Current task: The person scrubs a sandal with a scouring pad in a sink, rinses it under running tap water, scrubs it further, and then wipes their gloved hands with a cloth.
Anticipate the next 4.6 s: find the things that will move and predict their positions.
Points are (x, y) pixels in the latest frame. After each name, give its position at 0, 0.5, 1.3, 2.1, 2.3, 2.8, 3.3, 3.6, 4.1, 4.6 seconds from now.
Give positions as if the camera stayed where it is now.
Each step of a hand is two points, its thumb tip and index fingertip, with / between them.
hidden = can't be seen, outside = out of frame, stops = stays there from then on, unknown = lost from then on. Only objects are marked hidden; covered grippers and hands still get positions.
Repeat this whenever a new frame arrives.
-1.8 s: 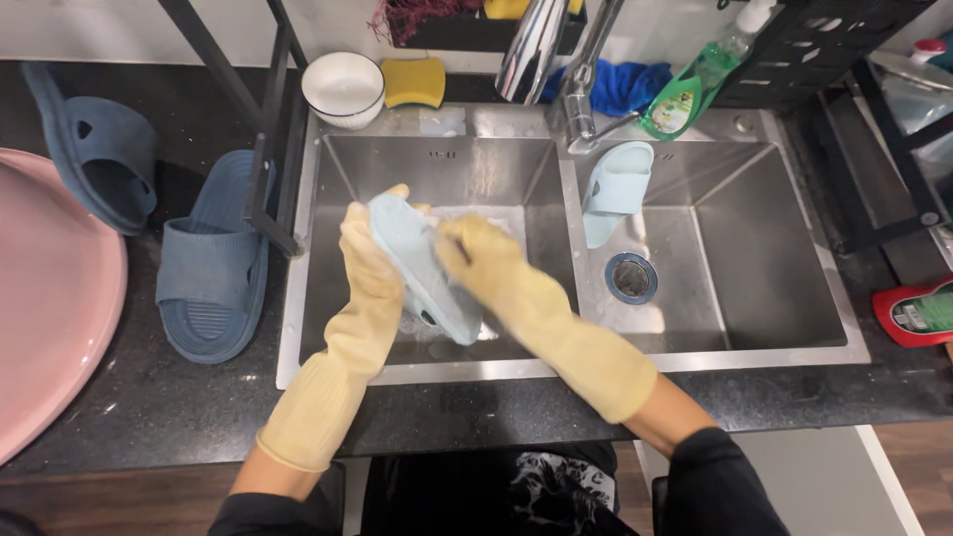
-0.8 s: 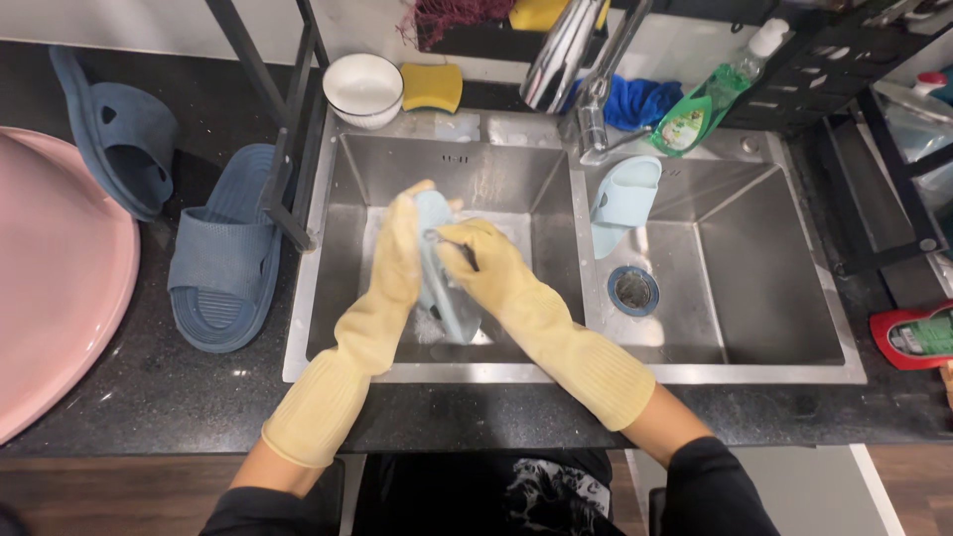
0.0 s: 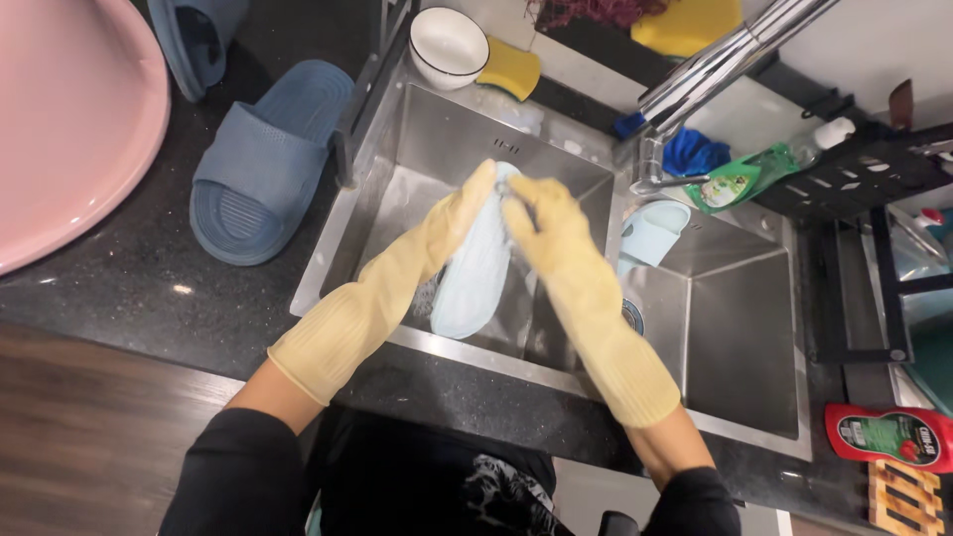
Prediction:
light blue sandal: (476, 256) (477, 257) (471, 249) (488, 248) (494, 252) (506, 267) (506, 269) (496, 252) (499, 228) (518, 216)
gray scouring pad: (514, 198) (495, 227) (463, 278) hidden hidden hidden hidden (493, 243) (567, 240) (562, 246)
left hand: (478, 173)/(514, 193) (480, 188)/(502, 181) (471, 166)/(510, 196) (474, 169)/(499, 178) (476, 178)/(494, 171) (484, 203)/(499, 190) (495, 221)/(510, 197) (480, 202)/(493, 176) (483, 176)/(485, 141) (505, 192)/(489, 143)
right hand: (502, 232)/(502, 220) (480, 253)/(488, 260) (472, 271)/(473, 258) (505, 228)/(505, 229) (509, 235)/(507, 217) (517, 225)/(523, 210) (511, 240)/(516, 230) (499, 255)/(500, 249) (573, 226)/(569, 223) (561, 231)/(557, 232)

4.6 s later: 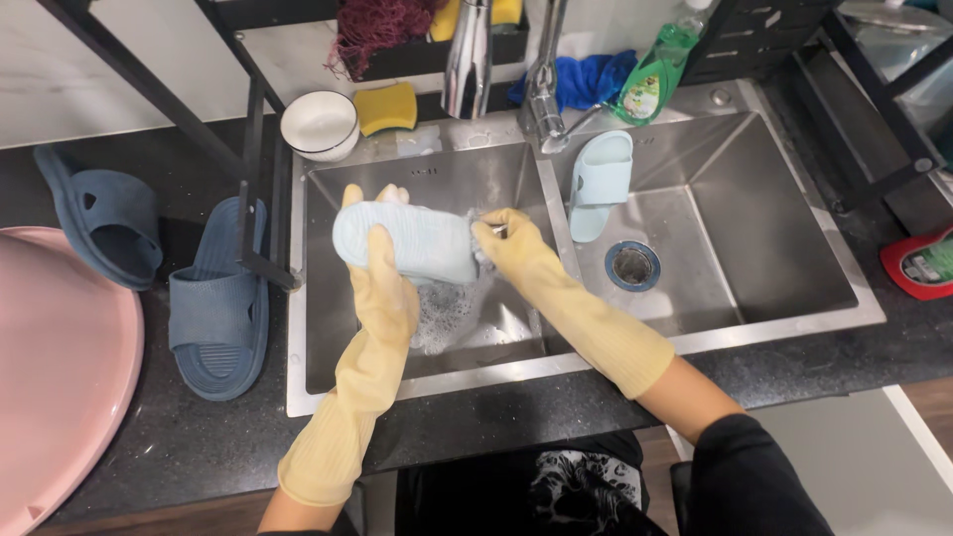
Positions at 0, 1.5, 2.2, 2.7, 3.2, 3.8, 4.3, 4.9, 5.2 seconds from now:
light blue sandal: (410, 243) (448, 218) (440, 228) (433, 231) (424, 234) (466, 284) (428, 303) (424, 275) (424, 275)
gray scouring pad: (482, 241) (501, 202) (473, 234) (501, 230) (525, 226) (513, 292) (497, 273) stops
left hand: (378, 233)/(354, 196) (425, 240)/(410, 203) (418, 246)/(405, 210) (405, 250)/(394, 213) (376, 248)/(363, 209) (461, 254)/(437, 233) (410, 275)/(391, 253) (424, 191)/(450, 186) (451, 189)/(464, 190)
right hand: (472, 230)/(474, 230) (485, 193)/(488, 192) (479, 212)/(482, 202) (493, 206)/(493, 198) (511, 208)/(517, 199) (505, 280)/(502, 267) (565, 150)/(581, 133) (591, 124)/(601, 105) (477, 204)/(463, 176)

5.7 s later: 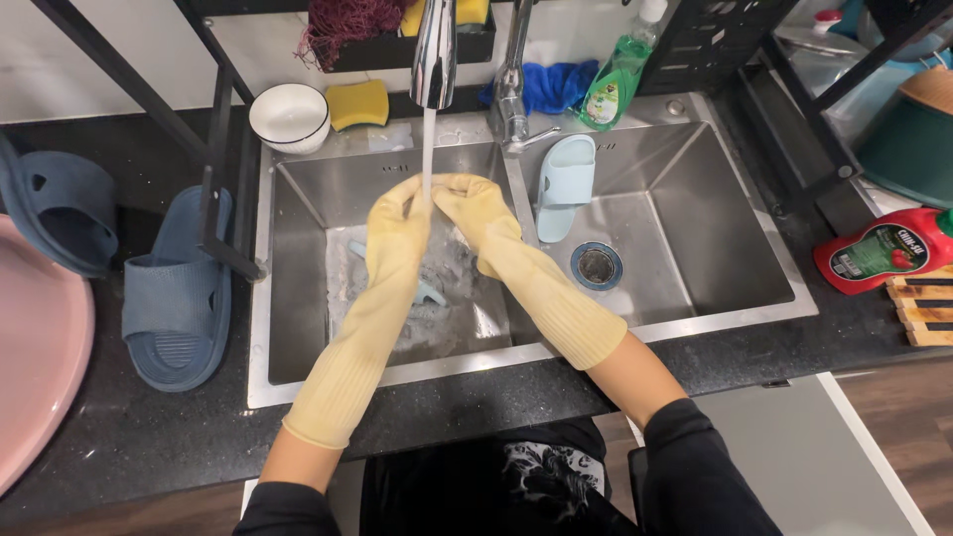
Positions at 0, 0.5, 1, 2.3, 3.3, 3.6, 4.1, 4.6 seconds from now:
blue cloth: (551, 85) (551, 85) (551, 85) (497, 145) (490, 210) (499, 181) (521, 201) (546, 90)
left hand: (426, 190)/(432, 178) (458, 214)/(449, 210) (473, 164)/(483, 156) (491, 114)/(482, 112) (485, 141)/(468, 138) (476, 140)/(462, 128) (504, 138)/(496, 138) (444, 139)/(471, 133)
right hand: (431, 189)/(424, 182) (524, 149)/(546, 130) (532, 106)/(541, 76) (516, 148)/(517, 140) (504, 151)/(500, 171) (512, 160)/(515, 149) (526, 163)/(528, 158) (571, 56)/(583, 52)

